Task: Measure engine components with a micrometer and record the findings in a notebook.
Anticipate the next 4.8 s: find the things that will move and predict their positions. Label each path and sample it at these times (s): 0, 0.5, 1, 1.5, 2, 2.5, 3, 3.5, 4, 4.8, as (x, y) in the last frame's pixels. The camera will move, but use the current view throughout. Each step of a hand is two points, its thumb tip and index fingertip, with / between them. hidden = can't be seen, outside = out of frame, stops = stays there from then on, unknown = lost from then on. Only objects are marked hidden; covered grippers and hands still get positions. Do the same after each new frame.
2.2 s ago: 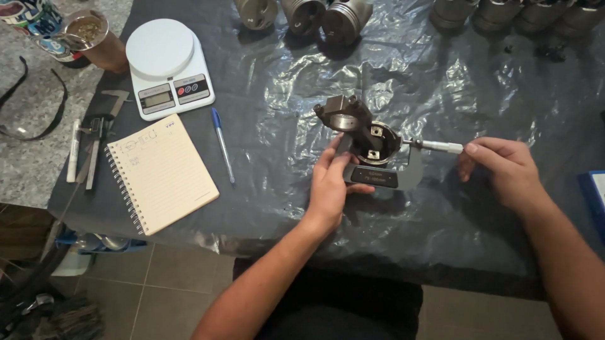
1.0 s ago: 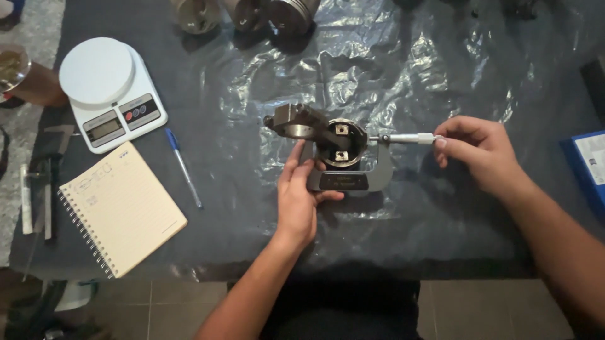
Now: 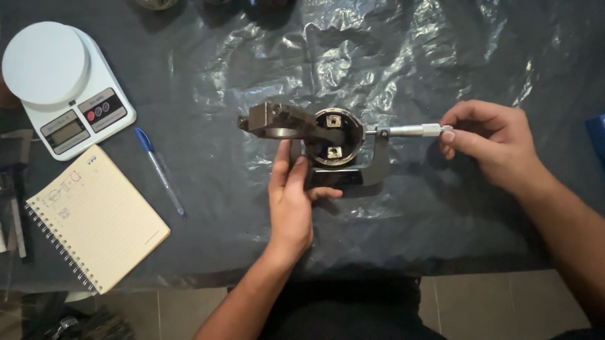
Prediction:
left hand: (301, 160)/(289, 140) (298, 151)/(289, 134) (300, 143)/(297, 122) (302, 145)/(306, 140) (302, 144)/(311, 155) (305, 151)/(305, 130) (307, 148)/(299, 136) (309, 140)/(300, 124) (307, 141)/(304, 124) (316, 144)/(306, 116)
right hand: (440, 135)/(442, 134) (441, 131)/(440, 128) (442, 130)/(441, 129) (441, 127)/(437, 127) (444, 130)/(442, 126) (442, 130)/(436, 123) (370, 151)/(367, 121) (368, 136)/(363, 127) (367, 146)/(364, 128) (361, 148)/(362, 129)

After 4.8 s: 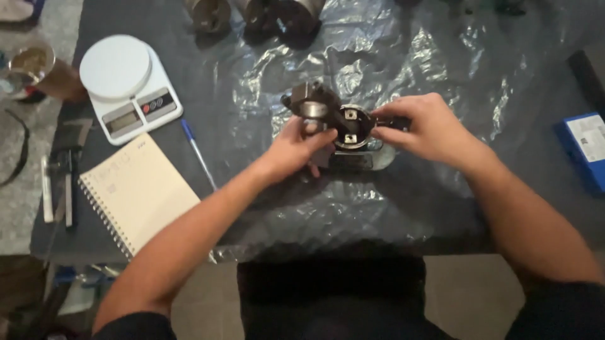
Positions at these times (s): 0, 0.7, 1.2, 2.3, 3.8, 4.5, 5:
left hand: (336, 133)/(327, 115) (326, 125)/(330, 114) (327, 123)/(333, 124) (327, 135)/(329, 127) (330, 129)/(330, 121) stops
right hand: (374, 133)/(375, 119) (385, 127)/(376, 110) (378, 122)/(371, 111) (379, 121)/(372, 117) (375, 130)/(368, 118) (373, 135)/(370, 118) (372, 135)/(369, 118)

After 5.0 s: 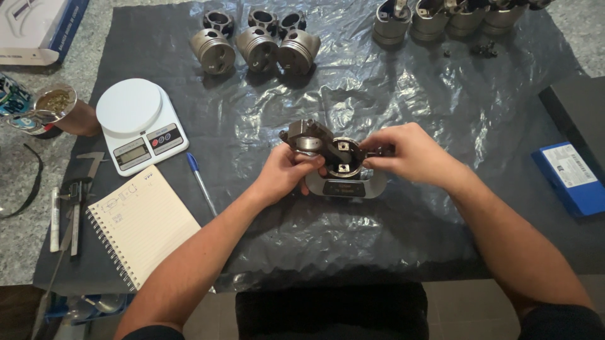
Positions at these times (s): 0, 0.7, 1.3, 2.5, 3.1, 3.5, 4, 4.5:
right hand: (363, 165)/(360, 150) (367, 165)/(363, 146) (436, 165)/(437, 155) (427, 159)/(420, 149) stops

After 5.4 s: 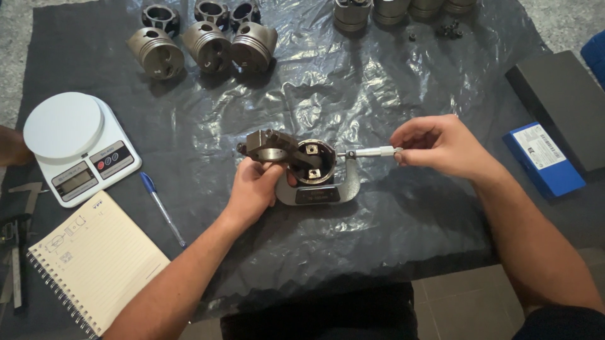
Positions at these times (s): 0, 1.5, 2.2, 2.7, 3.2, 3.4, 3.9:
left hand: (287, 165)/(282, 183) (287, 161)/(284, 179) (291, 170)/(288, 173) (293, 170)/(288, 172) (294, 169)/(288, 171) (292, 170)/(285, 168) (278, 166)/(278, 175)
right hand: (397, 160)/(389, 144) (397, 149)/(387, 146) stops

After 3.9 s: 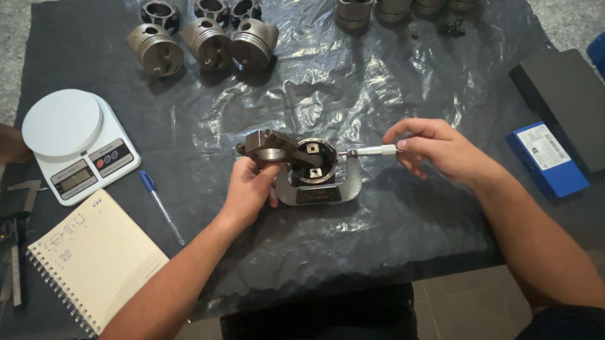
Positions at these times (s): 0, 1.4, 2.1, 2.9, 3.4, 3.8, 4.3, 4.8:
left hand: (279, 165)/(279, 174) (292, 170)/(286, 159) (290, 167)/(288, 157) (290, 168)/(288, 158) (293, 167)/(293, 167) (293, 166)/(292, 166) (294, 167)/(292, 167) (308, 183)/(300, 170)
right hand: (400, 144)/(383, 141) (396, 159)/(381, 136) (393, 154)/(385, 150) (395, 159)/(385, 152) (395, 155)/(382, 149) (395, 154)/(383, 148) stops

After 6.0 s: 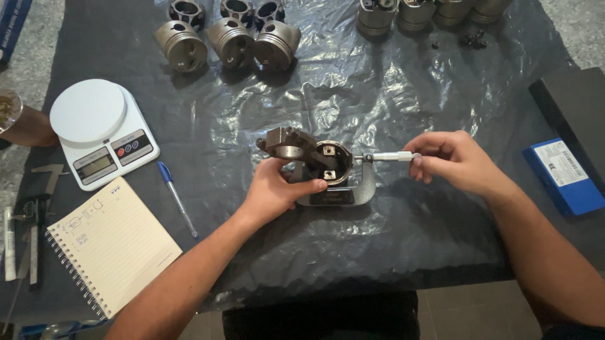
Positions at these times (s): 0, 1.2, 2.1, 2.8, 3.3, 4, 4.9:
right hand: (414, 162)/(400, 157) (416, 153)/(399, 122) (414, 152)/(390, 138) (414, 147)/(398, 134) (414, 145)/(397, 136) (416, 144)/(394, 133) (423, 159)/(417, 164)

